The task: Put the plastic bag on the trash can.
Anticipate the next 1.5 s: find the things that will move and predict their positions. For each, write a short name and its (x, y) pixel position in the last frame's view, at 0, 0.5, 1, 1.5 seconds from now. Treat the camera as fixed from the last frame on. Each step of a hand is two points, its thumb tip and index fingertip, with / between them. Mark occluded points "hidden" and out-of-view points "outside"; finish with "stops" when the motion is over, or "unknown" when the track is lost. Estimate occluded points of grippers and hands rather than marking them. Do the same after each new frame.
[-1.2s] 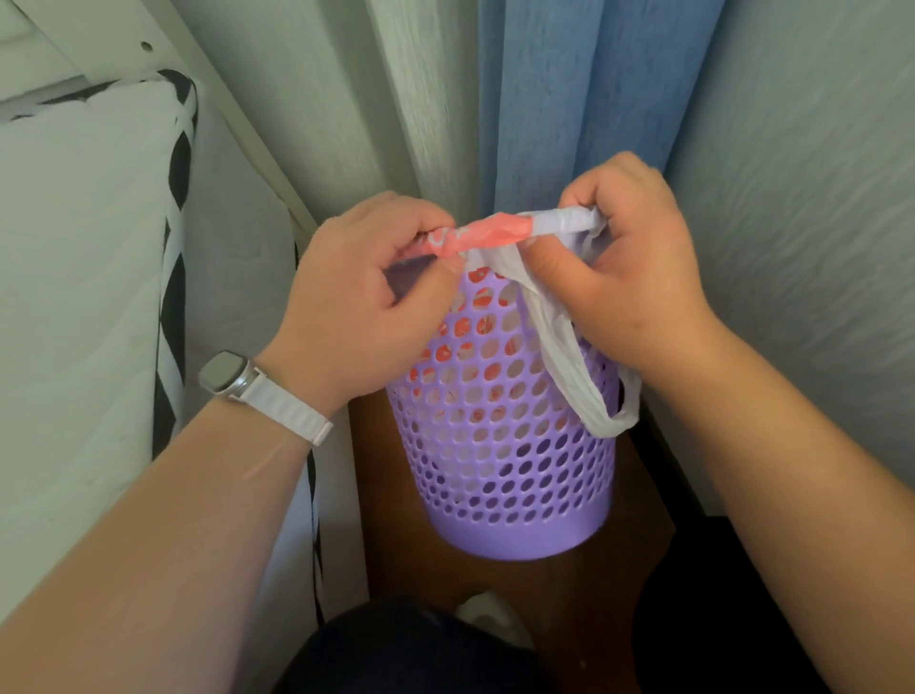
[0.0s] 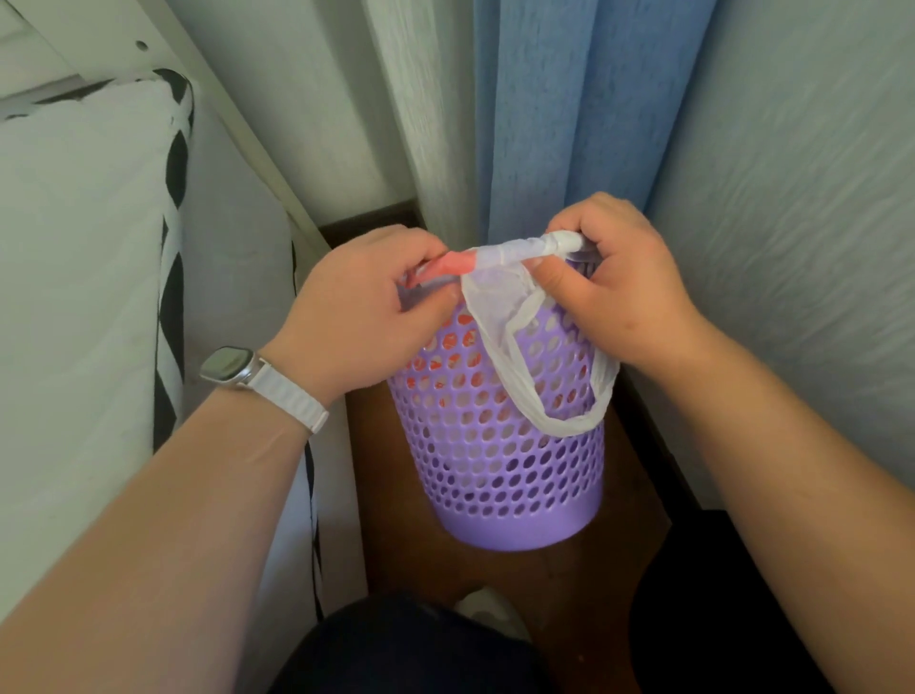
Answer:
purple perforated trash can: (500, 405) (470, 369) (474, 371) (464, 360)
white and red plastic bag: (500, 293) (468, 298) (471, 327) (463, 344)
left hand: (457, 276)/(444, 280) (473, 345)/(454, 348) (458, 408)/(443, 399) (475, 449)/(470, 418)
right hand: (533, 248)/(551, 251) (530, 343)/(526, 335) (527, 394)/(533, 383) (513, 439)/(505, 407)

